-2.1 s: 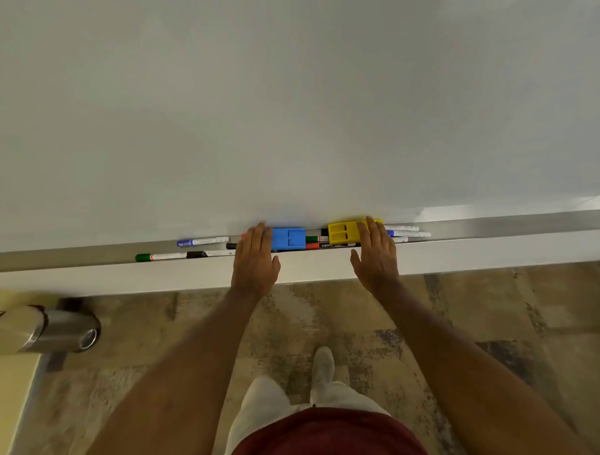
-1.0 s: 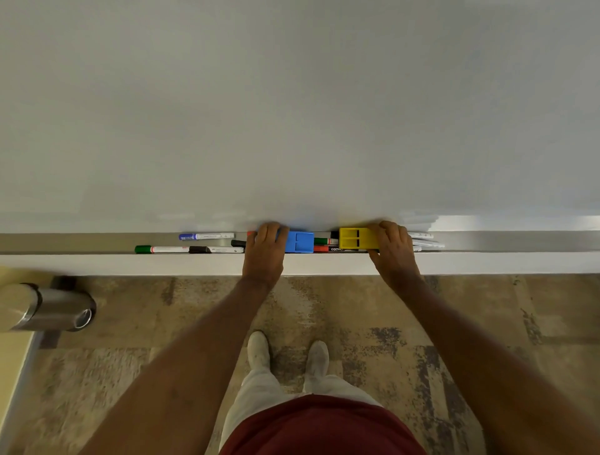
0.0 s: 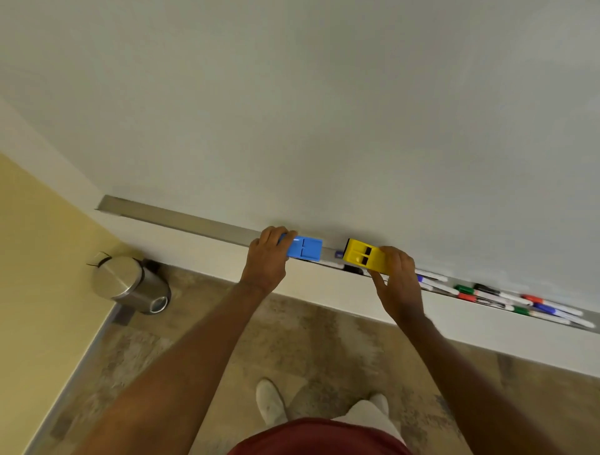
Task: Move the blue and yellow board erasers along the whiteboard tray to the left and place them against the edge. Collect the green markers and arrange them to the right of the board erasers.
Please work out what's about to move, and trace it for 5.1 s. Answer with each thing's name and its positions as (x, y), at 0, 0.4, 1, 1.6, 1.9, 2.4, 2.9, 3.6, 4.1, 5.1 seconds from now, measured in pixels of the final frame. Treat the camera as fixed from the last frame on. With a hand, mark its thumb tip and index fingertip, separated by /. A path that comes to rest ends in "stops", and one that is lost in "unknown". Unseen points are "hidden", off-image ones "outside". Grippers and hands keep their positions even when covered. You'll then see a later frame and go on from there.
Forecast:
blue board eraser: (295, 246) (236, 231) (171, 211) (123, 204) (124, 206) stops
yellow board eraser: (371, 257) (300, 240) (235, 222) (181, 217) (176, 219) (174, 219) (173, 219) (171, 218) stops
left hand: (279, 262)/(288, 236) (220, 247)/(227, 221) (151, 223)/(158, 200) (98, 211)/(110, 192) (101, 213)/(111, 194) (106, 215)/(113, 195) (113, 219)/(117, 203) (113, 217)/(119, 200) (125, 219)/(129, 203) (274, 264)/(278, 245)
right hand: (368, 271)/(378, 252) (299, 253)/(306, 232) (232, 234)/(239, 212) (171, 226)/(180, 207) (165, 227)/(173, 208) (160, 225)/(170, 209) (162, 228)/(169, 215) (155, 228)/(163, 214) (162, 229)/(169, 213) (318, 285)/(329, 269)

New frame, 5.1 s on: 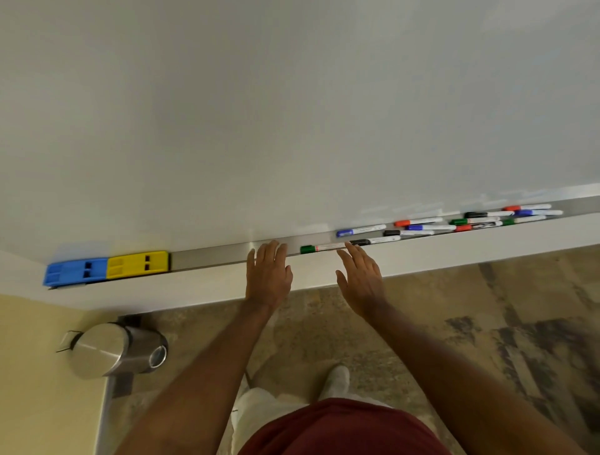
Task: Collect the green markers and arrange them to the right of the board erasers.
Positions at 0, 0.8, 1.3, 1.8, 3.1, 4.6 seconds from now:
green-capped marker: (324, 247) (324, 247) (327, 249) (352, 250) (443, 234) (250, 261)
green-capped marker: (474, 220) (474, 220) (474, 220) (476, 219) (524, 221) (289, 236)
green-capped marker: (524, 220) (524, 220) (524, 220) (524, 220) (533, 222) (296, 241)
left hand: (287, 268)/(283, 248) (325, 256)/(328, 246) (325, 257)/(329, 248) (356, 254)/(355, 245) (444, 221)/(440, 219) (235, 255)/(238, 254)
right hand: (339, 271)/(342, 251) (414, 250)/(421, 232) (476, 225)/(476, 214) (474, 225)/(469, 218) (525, 228)/(522, 216) (292, 245)/(285, 235)

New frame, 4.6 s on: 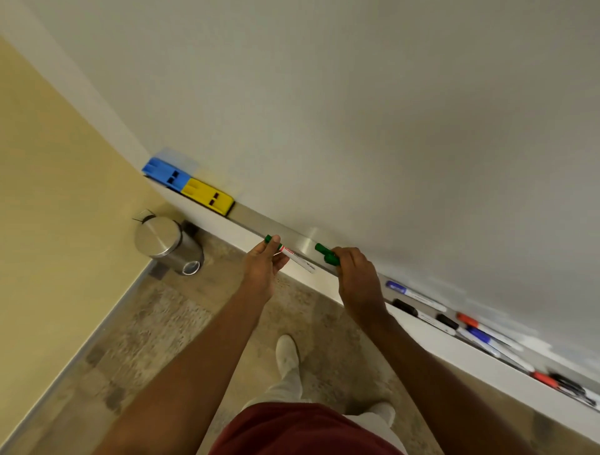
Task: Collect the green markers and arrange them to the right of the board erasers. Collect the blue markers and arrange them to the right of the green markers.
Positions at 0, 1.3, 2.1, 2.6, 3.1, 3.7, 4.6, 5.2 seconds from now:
green-capped marker: (290, 253) (249, 227) (257, 227) (251, 226) stops
green-capped marker: (337, 256) (265, 222) (270, 221) stops
green-capped marker: (341, 265) (259, 223) stops
blue-capped marker: (416, 296) (416, 296) (416, 296) (416, 296) (416, 296) (419, 299) (450, 318) (560, 380)
blue-capped marker: (499, 347) (499, 347) (499, 347) (499, 347) (499, 347) (499, 347) (514, 356) outside
left hand: (280, 241)/(283, 242) (241, 218)/(238, 214) (250, 229)/(249, 214) (286, 248)/(285, 235) (385, 294)/(386, 283) (420, 310)/(426, 303) (447, 323)/(451, 317) (565, 389)/(572, 379)
right hand: (334, 267)/(334, 253) (263, 234)/(263, 219) (270, 247)/(262, 226) (315, 262)/(307, 250) (417, 317)/(408, 299) (527, 369)/(524, 355) (539, 380)/(536, 367) outside

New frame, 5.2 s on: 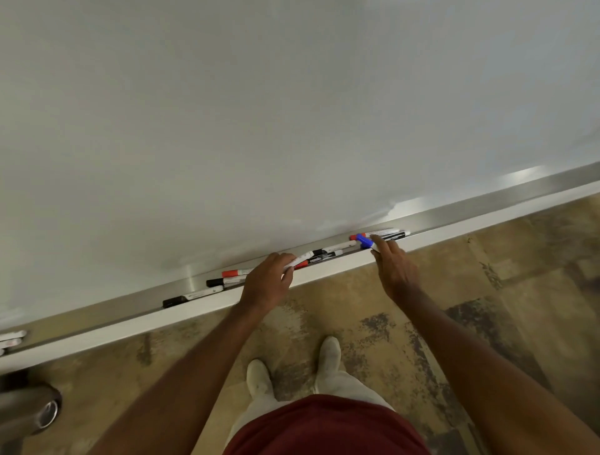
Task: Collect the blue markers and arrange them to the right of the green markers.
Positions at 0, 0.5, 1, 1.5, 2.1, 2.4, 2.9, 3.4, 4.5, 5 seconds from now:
blue-capped marker: (292, 263) (309, 258) (285, 268) (188, 294) (47, 340) (37, 343) (36, 340) (36, 340) (25, 344) (30, 343)
blue-capped marker: (377, 248) (387, 247) (387, 244) (311, 268) (87, 314) (65, 321) (63, 321) (68, 323) (33, 334) (31, 336)
blue-capped marker: (389, 237) (385, 240) (386, 241) (310, 257) (91, 305) (72, 312) (71, 313) (73, 312) (41, 322) (41, 324)
left hand: (290, 269)/(294, 257) (304, 267)/(308, 255) (286, 272)/(286, 263) (175, 304)/(178, 294) (36, 347)/(48, 331) (38, 357)/(31, 342) outside (1, 361)/outside outside outside
right hand: (377, 254)/(378, 238) (390, 251)/(385, 237) (387, 246)/(384, 239) (306, 265)/(298, 258) (84, 319)/(72, 309) (62, 335)/(53, 320) (65, 340)/(50, 319) (82, 334)/(73, 317) (55, 343)/(38, 325) (61, 329)/(57, 313)

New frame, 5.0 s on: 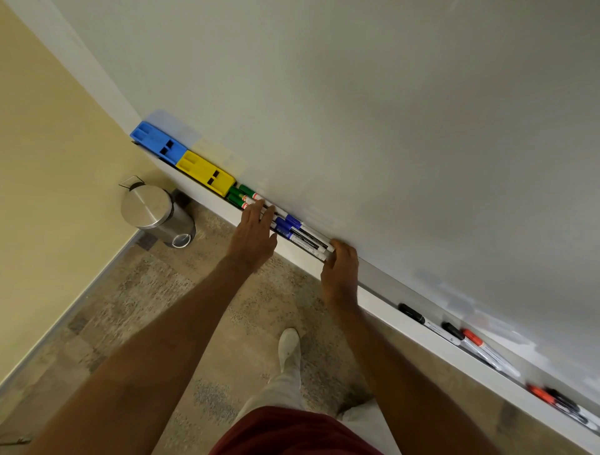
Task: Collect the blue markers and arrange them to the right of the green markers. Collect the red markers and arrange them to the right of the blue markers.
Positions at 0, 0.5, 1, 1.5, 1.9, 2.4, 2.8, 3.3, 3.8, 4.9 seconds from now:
red-capped marker: (491, 352) (491, 352) (491, 352) (491, 352) (491, 352) (491, 352) (499, 357) (499, 362) (515, 375) (362, 281)
red-capped marker: (562, 407) (562, 407) (562, 407) (562, 407) (562, 407) (562, 407) (562, 407) (578, 415) outside (423, 306)
red-capped marker: outside outside outside outside outside outside outside outside outside (418, 299)
left hand: (275, 235)/(269, 208) (275, 236)/(270, 208) (278, 239)/(274, 210) (349, 283)/(355, 262) (440, 346)/(447, 326) (509, 381)/(510, 366) (502, 371)/(508, 361) (500, 369)/(508, 364) (519, 383)/(526, 375) (347, 286)/(363, 276)
right hand: (332, 258)/(334, 241) (333, 257)/(331, 241) (333, 257)/(332, 241) (403, 297)/(398, 286) (489, 356)/(488, 344) (581, 428)/(581, 412) (573, 426)/(575, 407) (586, 430)/(589, 416) outside (435, 320)/(422, 297)

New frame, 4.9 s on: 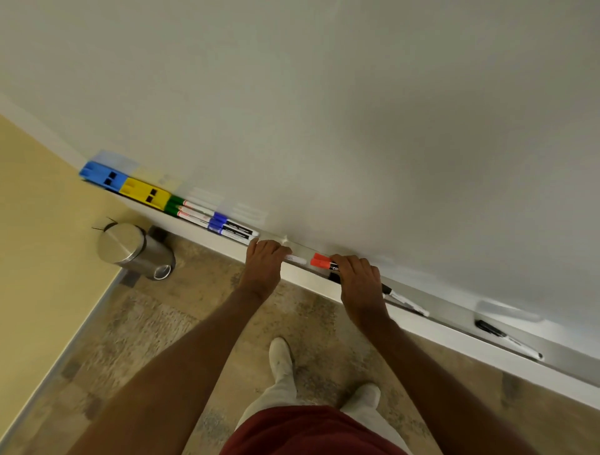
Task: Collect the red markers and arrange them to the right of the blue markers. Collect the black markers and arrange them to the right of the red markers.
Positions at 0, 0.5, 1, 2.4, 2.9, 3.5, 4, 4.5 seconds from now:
red-capped marker: (286, 257) (280, 256) (269, 253) (272, 252) (272, 251) (280, 256) stops
red-capped marker: (337, 266) (293, 246) (278, 244) (276, 240) (275, 240) (285, 244) stops
red-capped marker: (337, 264) (296, 249) (279, 248) (274, 246) (273, 246) (283, 250) stops
black-capped marker: (337, 279) (337, 279) (337, 279) (337, 279) (337, 279) (337, 279) (337, 279) (360, 287)
left hand: (269, 262)/(285, 252) (263, 260)/(282, 248) (254, 257)/(262, 245) (248, 250)/(249, 231) (250, 249)/(252, 230) (273, 259)/(277, 242) (344, 295)/(350, 283) (355, 291)/(361, 282)
right hand: (345, 275)/(334, 258) (303, 258)/(296, 242) (285, 253)/(281, 241) (294, 264)/(289, 244) (293, 264)/(288, 244) (312, 269)/(309, 257) (414, 304)/(414, 293) (510, 346)/(513, 337)

